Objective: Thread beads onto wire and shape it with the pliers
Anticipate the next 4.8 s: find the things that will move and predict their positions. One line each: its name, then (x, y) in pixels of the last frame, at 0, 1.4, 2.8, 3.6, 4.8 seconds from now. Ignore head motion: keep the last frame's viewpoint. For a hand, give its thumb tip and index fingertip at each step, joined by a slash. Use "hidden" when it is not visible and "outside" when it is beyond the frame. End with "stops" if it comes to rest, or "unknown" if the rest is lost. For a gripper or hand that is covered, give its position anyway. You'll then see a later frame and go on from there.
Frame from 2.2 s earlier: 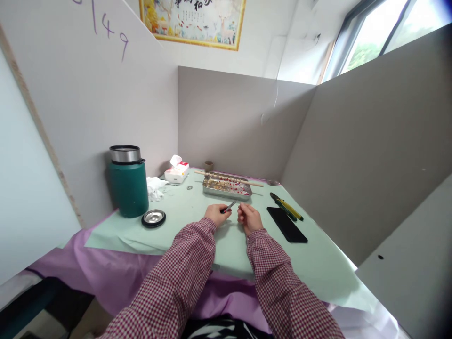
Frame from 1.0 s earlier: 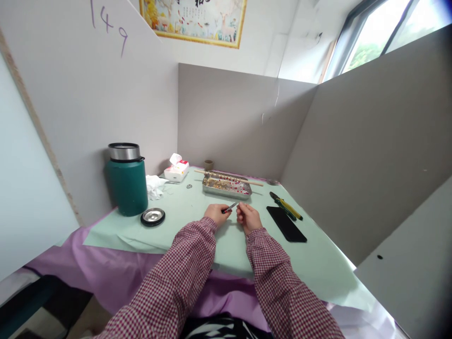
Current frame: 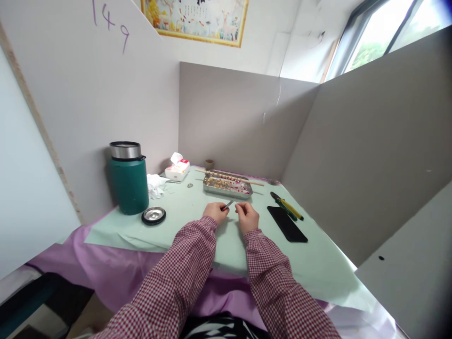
small dark-handled pliers: (227, 205) (227, 201) (225, 200) (223, 200) (220, 199)
thin wire with small bead: (235, 204) (242, 204) (245, 201) (242, 204) (240, 204)
right hand: (237, 205)/(237, 207) (243, 203)/(243, 207) (246, 201)/(246, 206) (243, 202)/(243, 208) (242, 203)/(243, 208)

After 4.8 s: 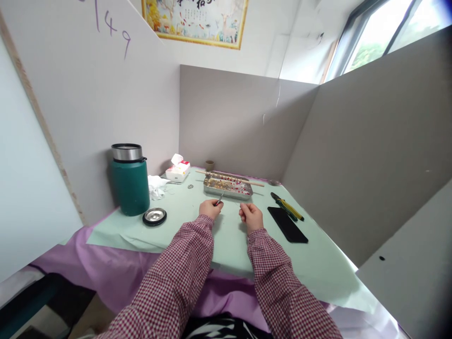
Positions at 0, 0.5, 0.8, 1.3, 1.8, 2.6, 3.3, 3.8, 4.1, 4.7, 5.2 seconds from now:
small dark-handled pliers: (220, 200) (222, 200) (224, 201) (225, 202) (224, 201) (223, 201) (222, 201) (227, 202) (230, 205) (226, 202) (230, 204)
left hand: (223, 204)/(223, 206) (224, 204)/(224, 205) (227, 206)/(226, 209) (227, 207)/(227, 210) (225, 207)/(226, 210) (224, 206)/(224, 207) (223, 206)/(224, 207) (229, 208)/(229, 210) (234, 211)/(234, 211) (230, 208)/(229, 209) (233, 210)/(233, 211)

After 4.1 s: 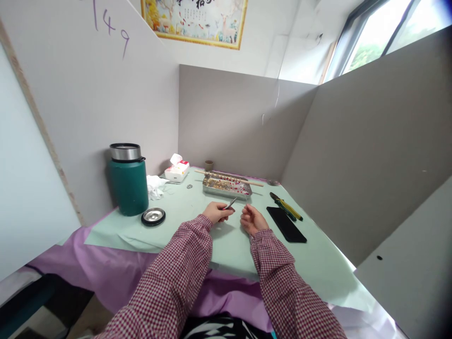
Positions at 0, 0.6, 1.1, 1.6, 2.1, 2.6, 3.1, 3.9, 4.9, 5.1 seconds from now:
small dark-handled pliers: (230, 204) (225, 202) (229, 204) (225, 201) (223, 201) stops
left hand: (233, 211)/(233, 211) (229, 208)/(228, 209) (232, 210)/(233, 211) (228, 208)/(226, 213) (224, 205)/(225, 207) (223, 205)/(223, 204) (220, 204)/(221, 205) (222, 205)/(222, 206) (224, 205)/(222, 209) (226, 204)/(223, 210)

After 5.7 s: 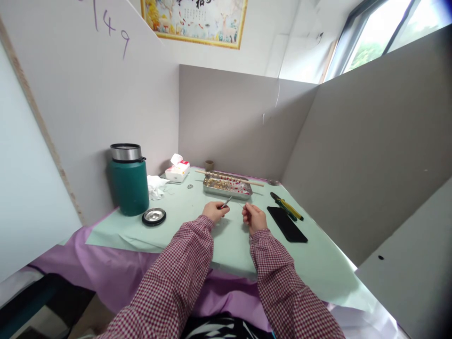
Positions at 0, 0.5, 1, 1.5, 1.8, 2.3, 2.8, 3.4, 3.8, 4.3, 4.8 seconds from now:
small dark-handled pliers: (226, 202) (228, 205) (231, 208) (228, 205) (230, 207) (227, 206) (227, 207) (226, 205) (228, 206) (232, 209) (232, 210)
thin wire with small bead: (244, 204) (245, 204) (245, 205) (242, 206) (243, 205) (239, 206) (238, 206) (235, 206) (235, 208) (240, 208) (240, 209)
right hand: (246, 203)/(245, 208) (246, 203)/(245, 208) (247, 203)/(246, 209) (244, 204)/(243, 209) (244, 204)/(244, 210) (240, 206)/(240, 209) (239, 206)/(240, 208) (237, 207)/(236, 206) (238, 205)/(239, 207) (241, 208)/(242, 208) (242, 209)/(242, 209)

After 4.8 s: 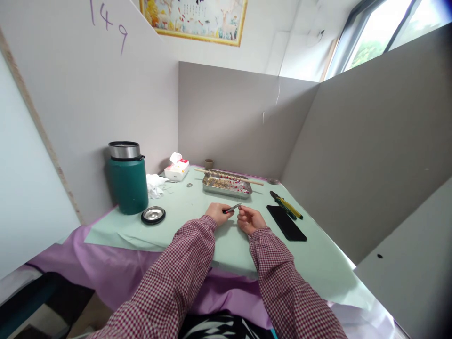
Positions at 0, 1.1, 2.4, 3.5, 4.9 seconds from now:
small dark-handled pliers: (232, 208) (234, 208) (228, 204) (224, 200) (225, 201)
left hand: (233, 212)/(233, 213) (233, 212)/(234, 213) (230, 207)/(230, 208) stops

